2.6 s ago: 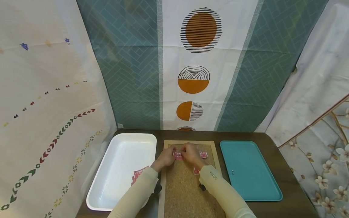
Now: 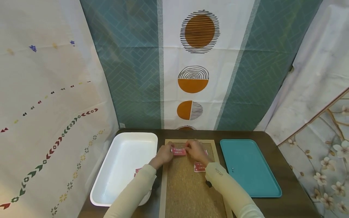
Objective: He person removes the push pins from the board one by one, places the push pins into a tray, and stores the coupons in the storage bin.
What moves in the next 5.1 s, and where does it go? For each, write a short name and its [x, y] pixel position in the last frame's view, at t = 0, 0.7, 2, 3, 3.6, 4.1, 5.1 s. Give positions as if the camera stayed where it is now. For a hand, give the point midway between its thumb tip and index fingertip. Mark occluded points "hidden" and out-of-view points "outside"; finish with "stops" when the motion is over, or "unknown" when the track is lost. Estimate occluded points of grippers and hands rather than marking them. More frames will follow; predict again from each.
pink coupon: [178, 151] [175, 151] [171, 151] [164, 148] [158, 149] [152, 151] [147, 160]
left hand: [172, 150] [168, 148] [164, 149] [158, 146] [152, 148] [146, 151] [140, 161]
right hand: [183, 148] [190, 151] [202, 153] [213, 152] [217, 153] [221, 155] [227, 158]

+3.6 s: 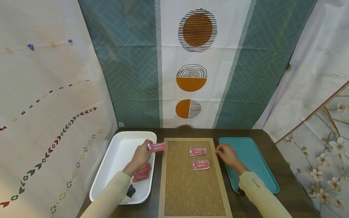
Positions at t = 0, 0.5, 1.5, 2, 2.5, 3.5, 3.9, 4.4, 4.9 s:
pink coupon: [157, 147] [151, 149] [146, 158] stops
left hand: [151, 147] [145, 150] [139, 160] [139, 161] [144, 153] [163, 148] [169, 151] [177, 156] [184, 158]
right hand: [215, 151] [219, 153] [225, 155] [226, 159] [225, 158] [212, 153] [207, 155] [205, 157] [203, 159]

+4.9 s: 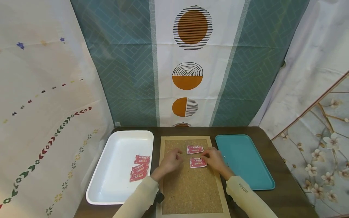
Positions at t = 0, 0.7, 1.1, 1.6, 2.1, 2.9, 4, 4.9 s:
left hand: [181, 156] [188, 160] [190, 159] stops

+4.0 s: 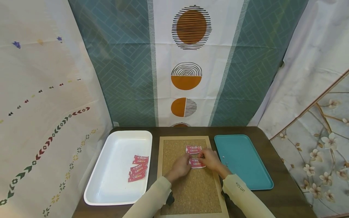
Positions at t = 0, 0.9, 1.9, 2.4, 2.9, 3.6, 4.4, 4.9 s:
pink coupon: [197, 163] [197, 163] [197, 163] [196, 162] [189, 159] [181, 154] [170, 149] [160, 149]
small push pin: [199, 158] [199, 158] [199, 158] [202, 157] [202, 158] [209, 157] [220, 157] [224, 157]
left hand: [190, 162] [190, 162] [190, 161] [189, 160] [183, 156] [175, 152] [165, 147] [154, 147]
right hand: [197, 159] [197, 159] [197, 160] [199, 158] [201, 157] [209, 156] [219, 156] [224, 156]

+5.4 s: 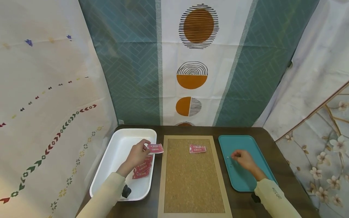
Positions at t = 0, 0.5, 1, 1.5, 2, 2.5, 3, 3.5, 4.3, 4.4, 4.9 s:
pink coupon: [155, 148] [149, 150] [145, 157] stops
left hand: [149, 147] [142, 150] [139, 157] [137, 154] [149, 141] [161, 140] [173, 143] [181, 144] [187, 146] stops
right hand: [231, 157] [232, 160] [231, 161] [232, 156] [223, 151] [216, 148] [209, 148] [207, 147] [201, 147] stops

